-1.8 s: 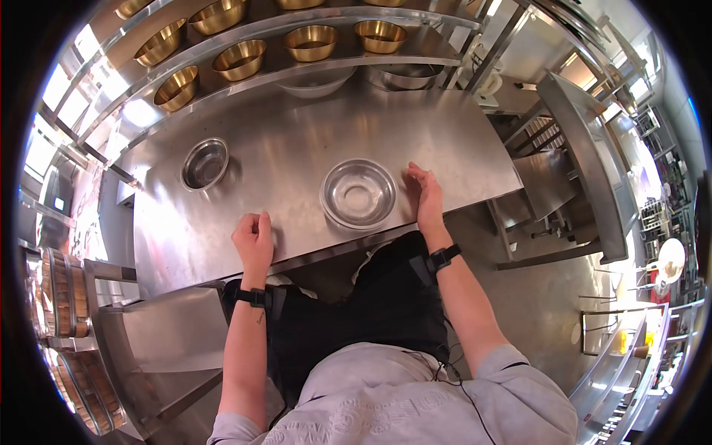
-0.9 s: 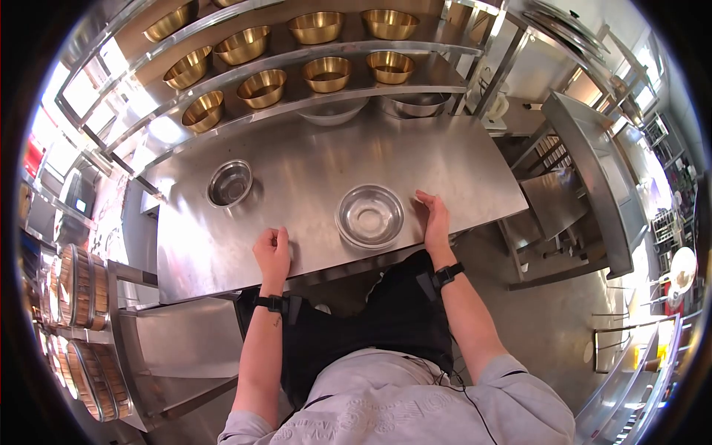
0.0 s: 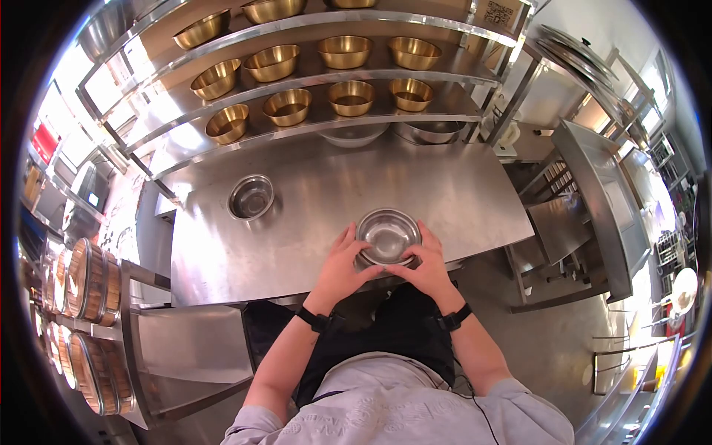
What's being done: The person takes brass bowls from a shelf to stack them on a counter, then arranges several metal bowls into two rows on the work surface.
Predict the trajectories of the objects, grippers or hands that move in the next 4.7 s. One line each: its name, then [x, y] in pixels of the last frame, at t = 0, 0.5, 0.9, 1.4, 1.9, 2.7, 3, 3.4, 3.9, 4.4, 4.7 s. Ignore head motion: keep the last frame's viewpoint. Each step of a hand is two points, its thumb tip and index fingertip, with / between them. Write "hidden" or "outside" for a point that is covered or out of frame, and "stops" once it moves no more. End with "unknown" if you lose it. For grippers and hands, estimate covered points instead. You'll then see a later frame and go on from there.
stainless steel bowl: [388, 236] [326, 193] [303, 186] stops
stainless steel bowl: hidden [386, 239] [387, 238] [398, 223] [479, 160] stops
stainless steel bowl: hidden hidden hidden [388, 256] [390, 239] [369, 163] [367, 166] stops
stainless steel bowl: hidden hidden hidden hidden hidden [391, 239] [389, 240] [390, 236] [430, 173] [425, 167] [425, 167]
stainless steel bowl: hidden hidden hidden hidden hidden hidden hidden hidden [387, 240] [385, 236] [322, 232]
left hand: [378, 269]/[369, 244] [328, 222]/[312, 215] [312, 203]/[297, 199] [346, 239]/[322, 214] [381, 272]/[371, 258] [374, 180]/[363, 171] [371, 186]/[361, 177] [366, 192]/[359, 176] [382, 274]/[372, 260] [385, 267]/[371, 254] [322, 271]/[307, 260]
right hand: [391, 269]/[405, 258] [390, 266]/[405, 236] [389, 272]/[404, 260] [402, 256]/[415, 243] [469, 168]/[481, 175] [402, 271]/[409, 244] [395, 275]/[407, 259] [396, 269]/[407, 256] [425, 194]/[438, 189] [424, 187]/[438, 173] [400, 262]/[405, 240]

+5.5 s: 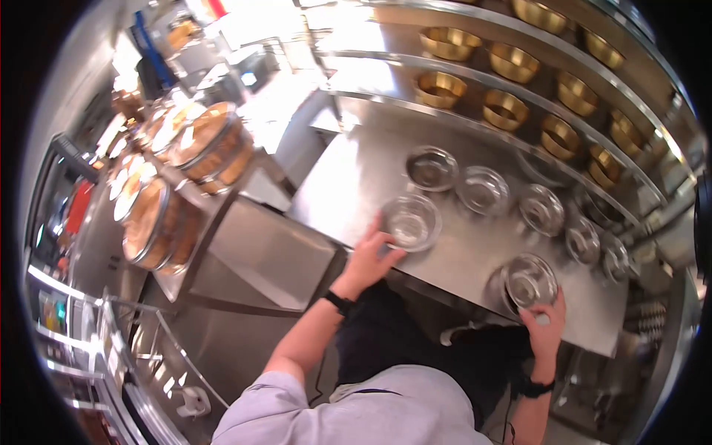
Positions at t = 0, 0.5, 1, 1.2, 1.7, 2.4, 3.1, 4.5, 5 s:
stainless steel bowl: [530, 281] [485, 254] [471, 246] stops
stainless steel bowl: hidden [535, 286] [535, 286] [535, 286] [549, 289] [581, 299] [598, 308] [577, 305] [575, 305]
stainless steel bowl: hidden hidden hidden hidden hidden [536, 289] [576, 276] [610, 313] [610, 313]
left hand: [403, 253]/[393, 243] [398, 247]/[390, 223] [466, 291]/[476, 266] [496, 307]/[512, 282] [515, 314]/[529, 264] [515, 315]/[517, 308] [556, 310]/[570, 292] [495, 324]/[508, 311] [394, 329]/[393, 323]
right hand: [523, 315]/[535, 312] [473, 285]/[493, 278] [491, 293]/[514, 271] [513, 313]/[532, 304] [536, 309]/[546, 308] [559, 317]/[574, 313] [566, 313]/[579, 307] [563, 332]/[575, 326] [553, 350]/[559, 347]

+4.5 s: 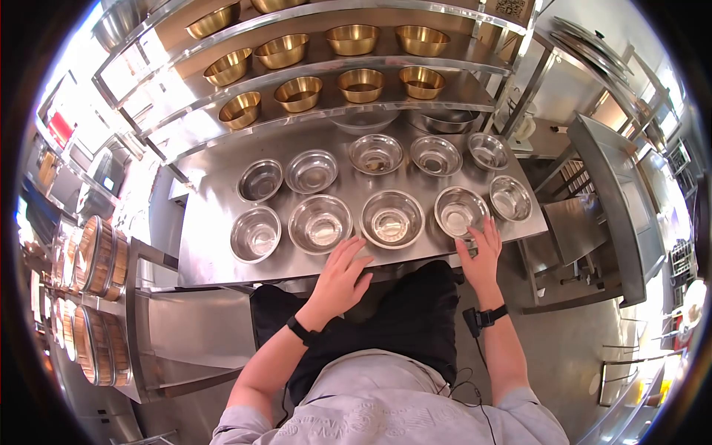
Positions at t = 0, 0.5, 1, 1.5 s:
left hand: [369, 276]/[371, 258] [295, 329]/[291, 325] [287, 361]/[288, 365] [300, 318]/[304, 314]
right hand: [460, 242]/[469, 230] [453, 264]/[456, 258] [429, 237]/[431, 235] [474, 198]/[475, 198]

